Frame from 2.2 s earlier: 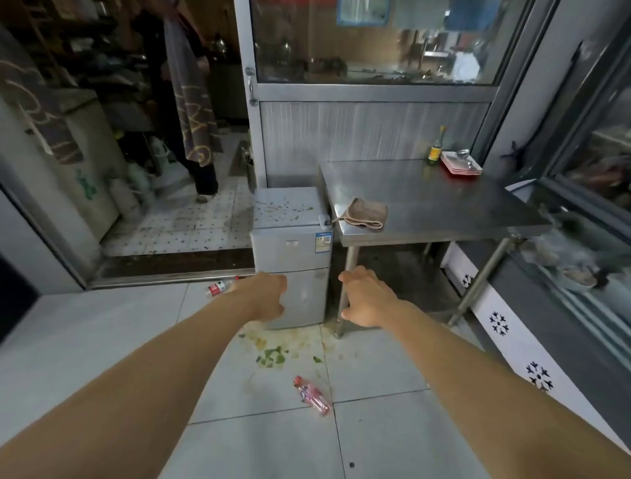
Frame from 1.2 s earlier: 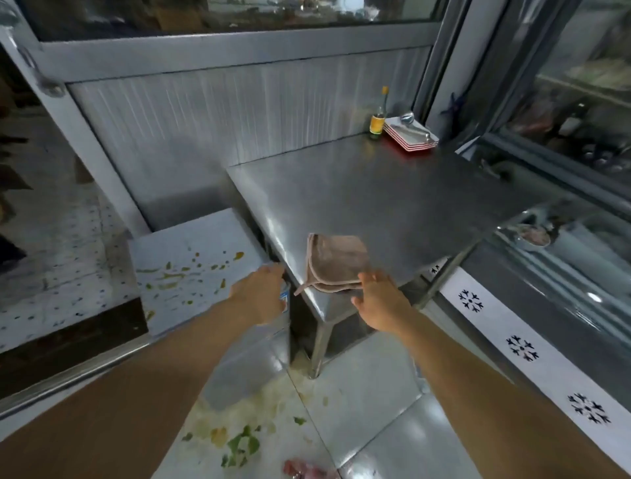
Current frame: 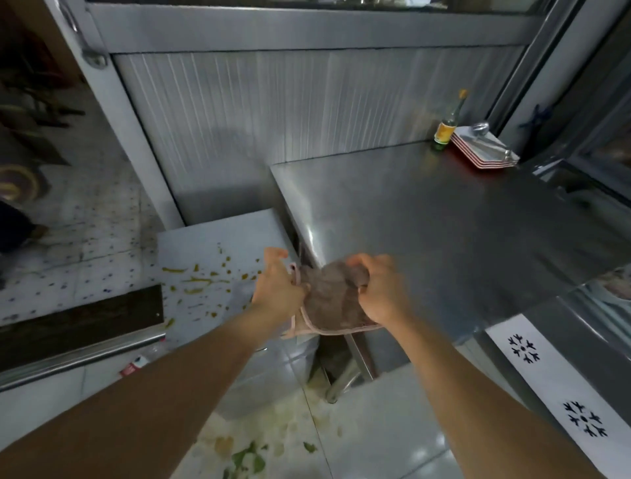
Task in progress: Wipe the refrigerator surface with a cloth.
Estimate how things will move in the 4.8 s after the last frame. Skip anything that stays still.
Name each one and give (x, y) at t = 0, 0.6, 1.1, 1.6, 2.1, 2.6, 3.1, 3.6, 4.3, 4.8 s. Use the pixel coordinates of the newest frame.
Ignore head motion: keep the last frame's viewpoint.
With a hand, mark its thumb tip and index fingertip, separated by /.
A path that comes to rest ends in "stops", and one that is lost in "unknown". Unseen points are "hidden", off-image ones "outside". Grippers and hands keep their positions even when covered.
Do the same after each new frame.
pinkish-brown cleaning cloth: (333, 297) (258, 297) (274, 288) (272, 274) (262, 236) (260, 231) (214, 242) (231, 238) (187, 277) (253, 270)
left hand: (304, 286)/(289, 259) (232, 298)/(244, 275) (235, 276)/(246, 258) (229, 241)/(238, 225) (226, 239)/(234, 222) (187, 243)/(192, 229) (174, 241)/(176, 225) (166, 250)/(168, 236) (151, 253)/(158, 234) (187, 262)/(197, 244)
right hand: (364, 287)/(345, 266) (277, 295)/(280, 275) (272, 275)/(285, 257) (255, 260)/(274, 244) (246, 227)/(264, 211) (245, 219)/(256, 208) (192, 234)/(200, 220) (213, 227)/(223, 215) (164, 279)/(169, 254) (235, 261)/(255, 242)

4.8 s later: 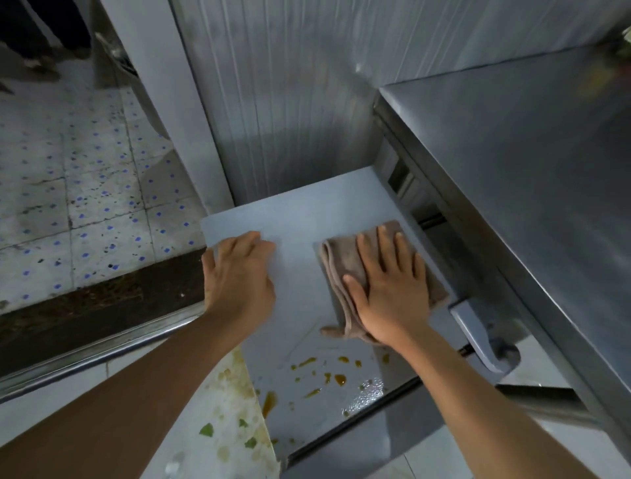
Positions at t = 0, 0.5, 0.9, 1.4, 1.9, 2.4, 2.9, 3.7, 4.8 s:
pinkish-brown cleaning cloth: (375, 281) (388, 238) (432, 324) (371, 311) (367, 319) (265, 318) (254, 301) (417, 372) (452, 345)
left hand: (261, 273)/(272, 238) (298, 263)/(306, 230) (286, 268)/(305, 238) (232, 312)/(248, 275) (239, 311)/(252, 273) (179, 281)/(190, 242) (179, 315)/(178, 266) (309, 368)/(313, 323) (295, 403)/(298, 358)
right hand: (348, 270)/(368, 231) (366, 221)/(384, 191) (408, 313)/(434, 270) (337, 303)/(359, 257) (340, 308)/(356, 262) (228, 331)/(230, 274) (217, 330)/(205, 275) (395, 374)/(409, 327) (433, 328)/(439, 284)

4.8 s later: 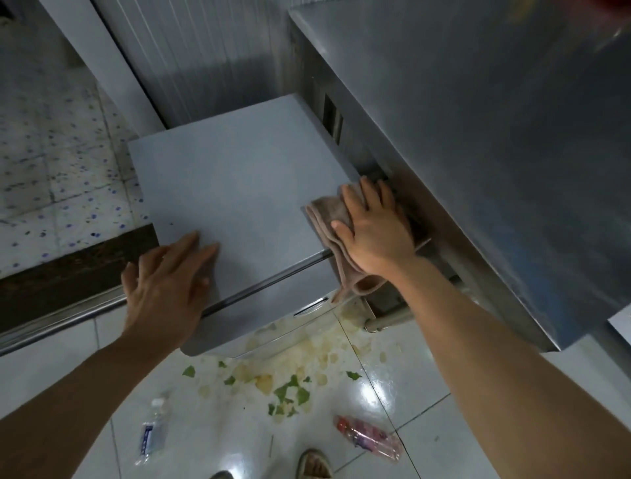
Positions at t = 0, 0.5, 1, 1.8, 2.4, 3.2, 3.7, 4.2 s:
pinkish-brown cleaning cloth: (357, 237) (263, 293) (252, 296) (312, 288) (355, 275) (349, 281) (368, 277) (369, 276)
left hand: (205, 279)/(211, 246) (182, 286)/(195, 257) (150, 311)/(156, 263) (201, 336)/(217, 298) (238, 331)/(238, 309) (236, 328)/(233, 308) (236, 347)/(233, 318) (237, 347)/(235, 320)
right hand: (336, 220)/(347, 187) (241, 298)/(247, 254) (223, 283)/(255, 241) (300, 291)/(310, 240) (348, 283)/(350, 242) (345, 282)/(353, 250) (367, 274)/(390, 257) (365, 270)/(396, 252)

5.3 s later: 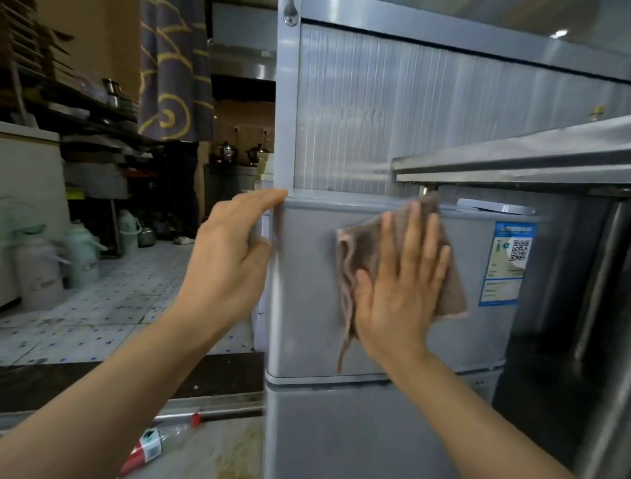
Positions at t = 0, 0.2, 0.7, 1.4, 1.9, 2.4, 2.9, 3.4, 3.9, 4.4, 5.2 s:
pinkish-brown cleaning cloth: (394, 269) (317, 248) (306, 366) (466, 299) (429, 320) (493, 300) (478, 336) (444, 339) (325, 326) (300, 343) (310, 386)
left hand: (254, 237)/(282, 184) (243, 236)/(256, 168) (231, 306)/(247, 243) (290, 292)/(283, 276) (290, 292)/(282, 277) (292, 324)/(274, 292) (276, 369)/(281, 360) (278, 368)/(279, 360) (253, 391)/(263, 360) (220, 404)/(230, 371) (250, 408)/(279, 362)
right hand: (357, 260)/(391, 211) (274, 253)/(269, 193) (279, 391)/(257, 349) (441, 287)/(467, 246) (392, 316)/(426, 265) (488, 290)/(528, 267) (469, 316)/(508, 301) (413, 331)/(443, 287) (281, 333)/(296, 277) (266, 373)/(267, 356) (270, 398)/(266, 354)

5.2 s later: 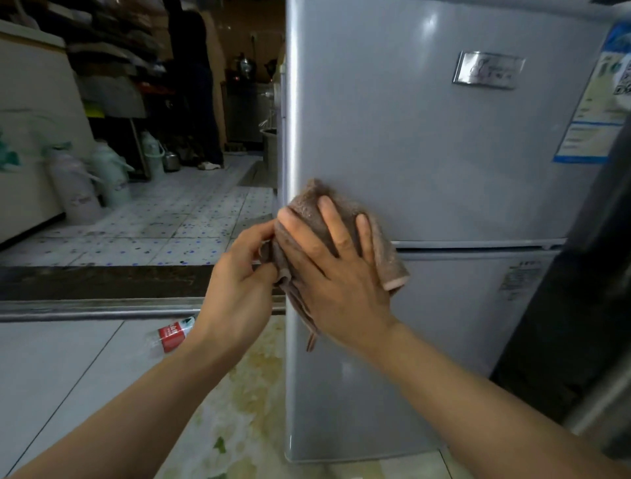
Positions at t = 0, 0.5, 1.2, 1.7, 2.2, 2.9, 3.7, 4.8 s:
pinkish-brown cleaning cloth: (333, 252) (531, 265) (504, 321) (437, 330) (441, 326) (378, 437) (373, 400) (505, 288)
left hand: (268, 269)/(299, 222) (308, 223)/(292, 223) (305, 228)/(286, 226) (305, 299)/(292, 290) (337, 351)/(321, 325) (373, 359)/(348, 368) (339, 332)/(322, 307) (308, 299)/(268, 269)
right hand: (290, 263)/(284, 213) (481, 262)/(513, 219) (494, 306)/(531, 291) (388, 329)/(410, 289) (417, 308)/(420, 280) (365, 430)/(386, 363) (412, 419)/(432, 336) (471, 298)/(497, 285)

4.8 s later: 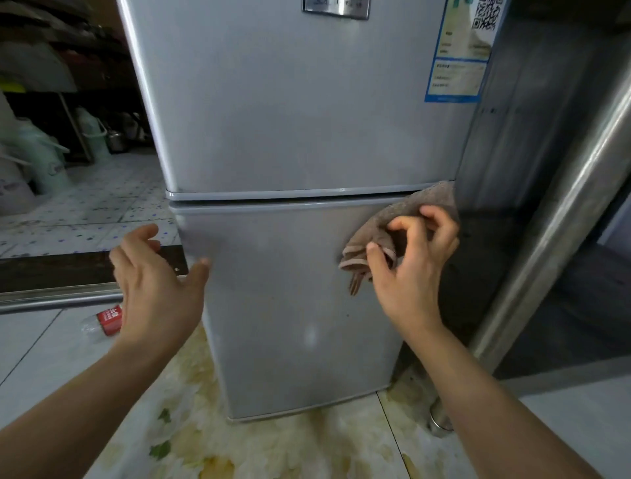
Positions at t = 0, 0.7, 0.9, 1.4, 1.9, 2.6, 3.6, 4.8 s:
pinkish-brown cleaning cloth: (399, 232) (356, 237) (268, 239) (232, 292) (218, 312) (281, 335) (389, 285) (400, 286)
left hand: (207, 258)/(164, 231) (196, 273)/(192, 262) (200, 282)/(195, 273) (177, 307)/(181, 272) (140, 336)/(141, 301) (218, 306)/(205, 298) (222, 324)/(208, 313) (217, 342)/(211, 332)
right hand: (370, 245)/(394, 230) (335, 252)/(344, 228) (262, 258)/(253, 244) (214, 312)/(211, 302) (209, 344)/(198, 333) (281, 353)/(253, 340) (372, 297)/(392, 276) (390, 290)/(410, 275)

